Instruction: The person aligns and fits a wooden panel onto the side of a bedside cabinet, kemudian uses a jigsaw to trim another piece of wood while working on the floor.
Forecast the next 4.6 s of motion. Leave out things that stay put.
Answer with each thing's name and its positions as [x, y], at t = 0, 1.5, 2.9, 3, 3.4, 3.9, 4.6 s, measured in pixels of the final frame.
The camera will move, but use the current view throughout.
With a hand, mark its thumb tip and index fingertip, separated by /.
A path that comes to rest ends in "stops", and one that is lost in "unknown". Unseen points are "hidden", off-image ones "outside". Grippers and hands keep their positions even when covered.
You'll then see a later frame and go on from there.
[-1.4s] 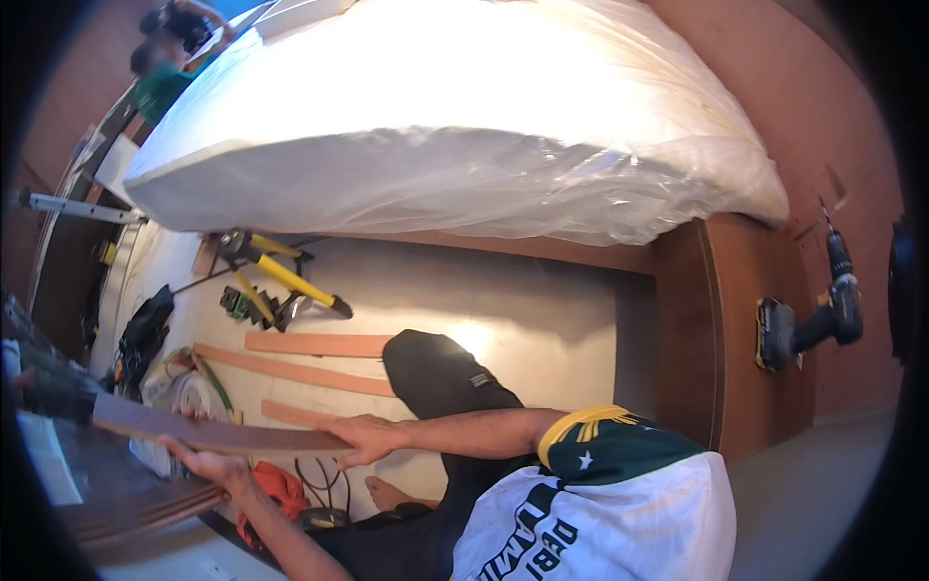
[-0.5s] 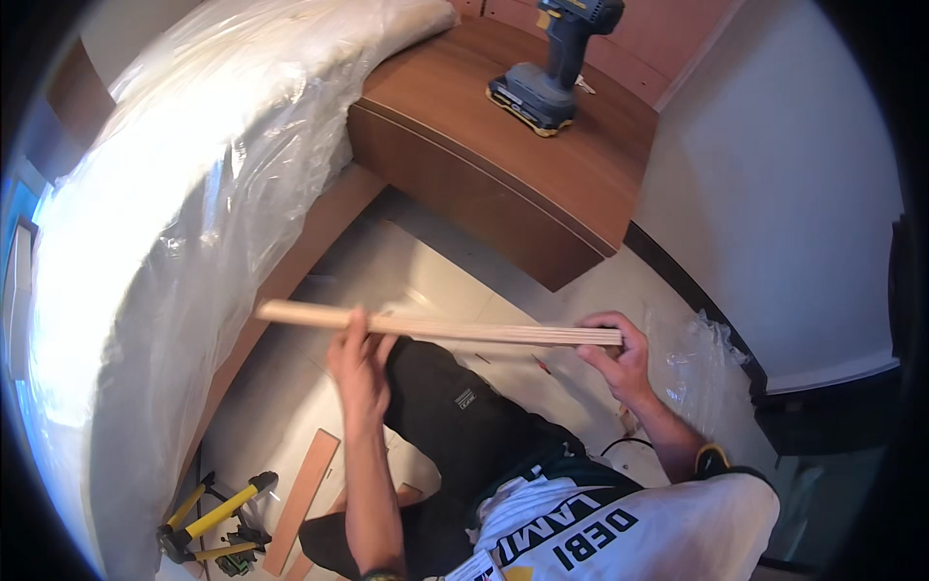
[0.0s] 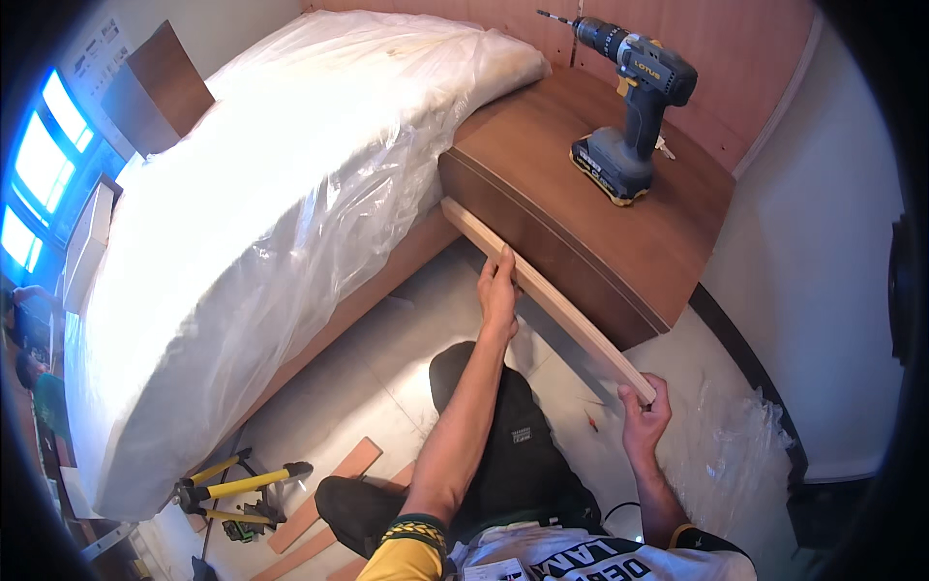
short plywood strip: [552, 299] [492, 320] [365, 539] [363, 543] [303, 534] [361, 547] [361, 547]
left hand: [506, 249]/[512, 252] [505, 303]/[481, 290] [318, 474]/[315, 472] [292, 531]/[287, 527] outside [554, 577]/[561, 579] outside
right hand: [624, 389]/[636, 380] [580, 393]/[583, 378] [344, 451]/[358, 445] [341, 462]/[350, 449] [285, 473]/[282, 458] [377, 488]/[366, 474] outside

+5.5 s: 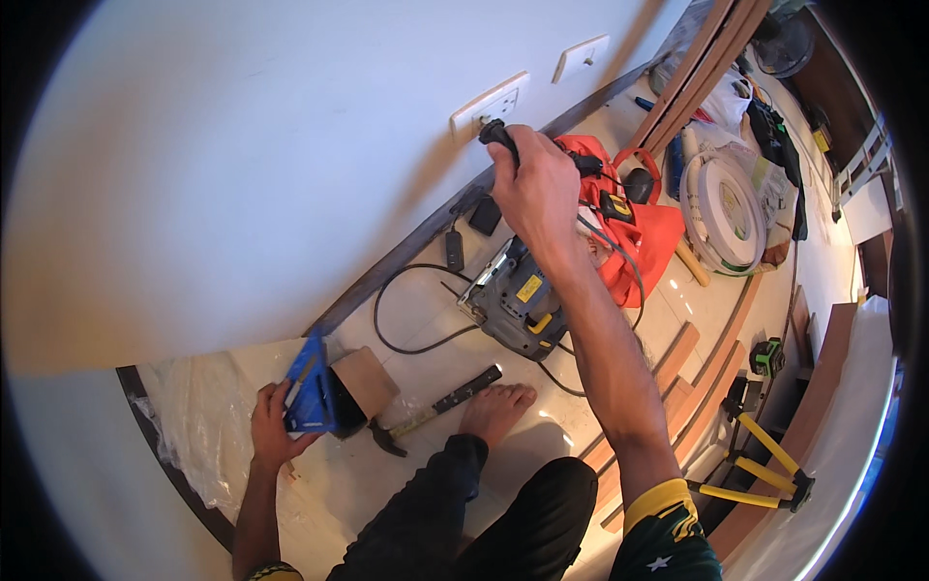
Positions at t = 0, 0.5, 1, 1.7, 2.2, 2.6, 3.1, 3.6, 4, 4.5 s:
short plywood strip: [660, 414] [660, 414] [660, 414] [660, 414] [660, 414] [660, 414] [646, 496] [649, 492] [645, 476] [667, 475]
grey and yellow jigsaw: [518, 301] [518, 301] [513, 287] [496, 290] [602, 426] [632, 536] [584, 579] [555, 559] stops
blue triangular speed square: [309, 389] [277, 402] [301, 422] [290, 427] [294, 421] hidden hidden hidden hidden hidden
left hand: [319, 431]/[284, 381] [294, 434]/[261, 407] [315, 448]/[282, 427] [315, 441]/[293, 431] [345, 381]/[320, 367] [606, 411]/[620, 398] [589, 462]/[603, 470] [592, 462]/[594, 468] [604, 419]/[622, 367] [610, 382]/[632, 344]
right hand: [494, 145]/[511, 146] [483, 137]/[498, 138] [497, 330]/[525, 300] [490, 359]/[507, 333] [601, 518]/[582, 459] [630, 571]/[619, 543] [578, 572]/[559, 577] [540, 533]/[535, 551] [545, 500]/[555, 507] [550, 498]/[567, 500]

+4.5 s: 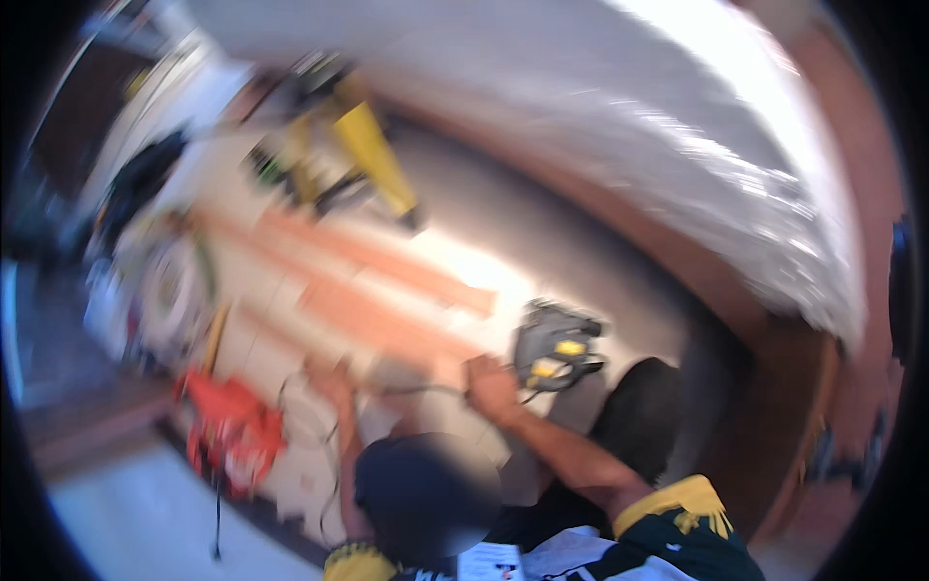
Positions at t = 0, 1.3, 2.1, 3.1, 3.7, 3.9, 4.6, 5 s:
short plywood strip: [389, 330] hidden [342, 296] [676, 289] [718, 402] [718, 408] [663, 413] [662, 421]
left hand: [356, 362]/[318, 353] [684, 353]/[711, 318] [344, 312]/[336, 283] [699, 283]/[690, 210] [748, 215]/[787, 232] [744, 191]/[787, 206] [573, 177]/[605, 185] [550, 207]/[592, 224]

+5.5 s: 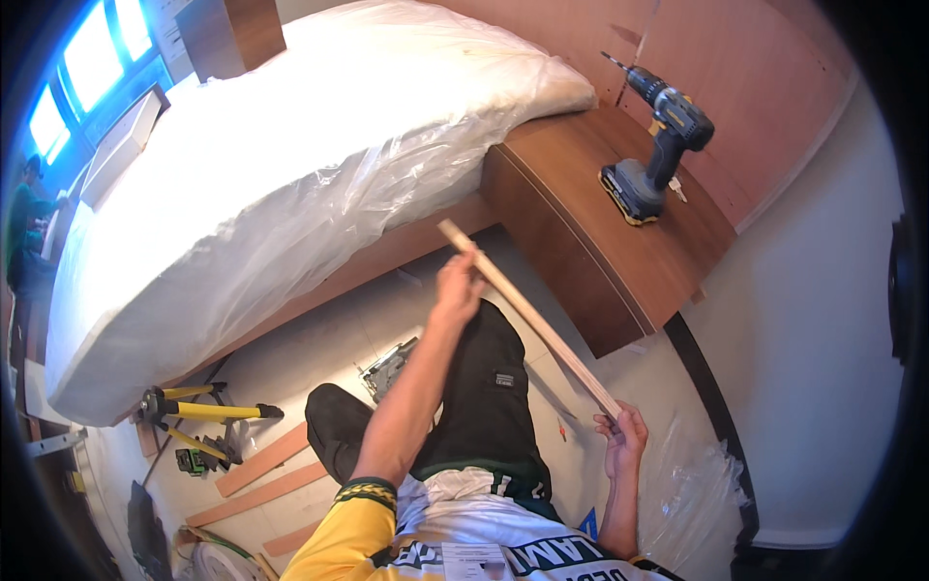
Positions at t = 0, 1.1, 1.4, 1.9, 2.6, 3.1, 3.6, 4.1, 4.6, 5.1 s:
short plywood strip: [534, 320] [560, 289] [555, 302] [551, 299] [544, 283] [542, 286] [530, 324] [419, 402] [373, 475] [349, 484]
grey and yellow jigsaw: [389, 373] [389, 373] [389, 373] [389, 373] [389, 373] [389, 373] [389, 373] [389, 373] [389, 373] [419, 390]
left hand: [469, 248]/[475, 251] [538, 248]/[532, 239] [539, 264]/[533, 255] [538, 261]/[529, 248] [532, 258]/[528, 246] [533, 258]/[526, 244] [499, 301]/[492, 292] [500, 403]/[480, 380] [442, 432]/[423, 432] [330, 476]/[338, 504]
right hand: [623, 412]/[615, 404] [639, 395]/[622, 391] [629, 398]/[615, 391] [610, 387]/[603, 383] [590, 366]/[601, 373] [591, 363]/[603, 372] [603, 390]/[615, 393] [529, 401]/[540, 392] [461, 424]/[471, 413] [405, 392]/[410, 384]

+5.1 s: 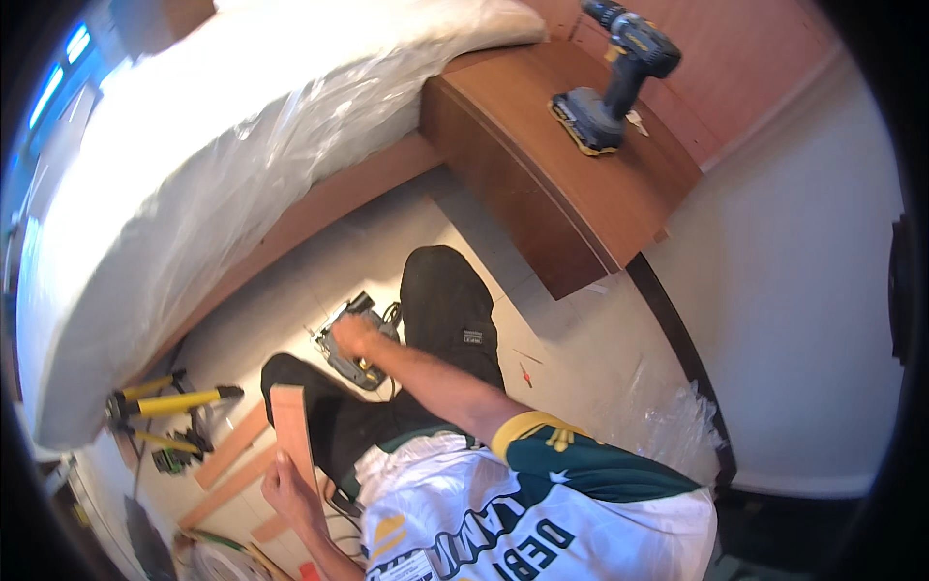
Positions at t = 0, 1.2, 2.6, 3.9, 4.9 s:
short plywood strip: [296, 458] [234, 569] [534, 214] [523, 229] [516, 229]
grey and yellow jigsaw: [357, 343] [311, 329] [595, 452] [647, 297] [632, 310]
left hand: [275, 452]/[290, 481] [211, 554]/[234, 578] [585, 282]/[569, 271] [541, 284]/[581, 267] [534, 283]/[574, 263]
right hand: [343, 346]/[347, 337] [312, 346]/[322, 332] [557, 470]/[548, 474] [605, 335]/[597, 358] [591, 346]/[590, 370]

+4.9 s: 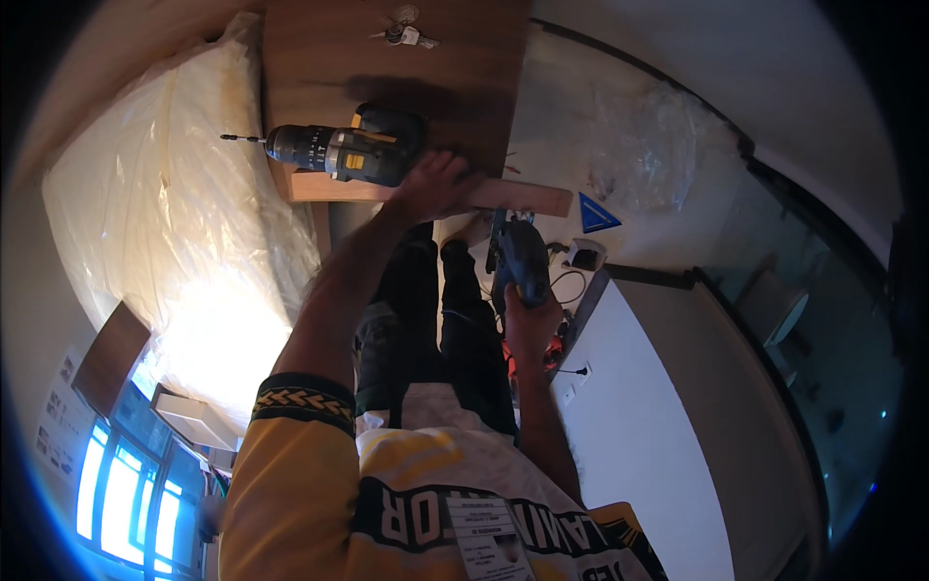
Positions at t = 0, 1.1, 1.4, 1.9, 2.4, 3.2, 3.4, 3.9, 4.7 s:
left hand: [468, 209]/[481, 173] [480, 210]/[493, 170] [488, 210]/[506, 172] [485, 207]/[492, 173] [482, 205]/[487, 172] [484, 209]/[491, 172] [483, 208]/[491, 173] [483, 208]/[495, 174] [490, 209]/[500, 175]
right hand: [509, 284]/[519, 283] [517, 275]/[524, 271] [525, 279]/[531, 278] [524, 278]/[526, 284] [521, 277]/[523, 283] [521, 271]/[523, 280] [521, 268]/[523, 278] [524, 265]/[525, 278] [528, 264]/[531, 273]

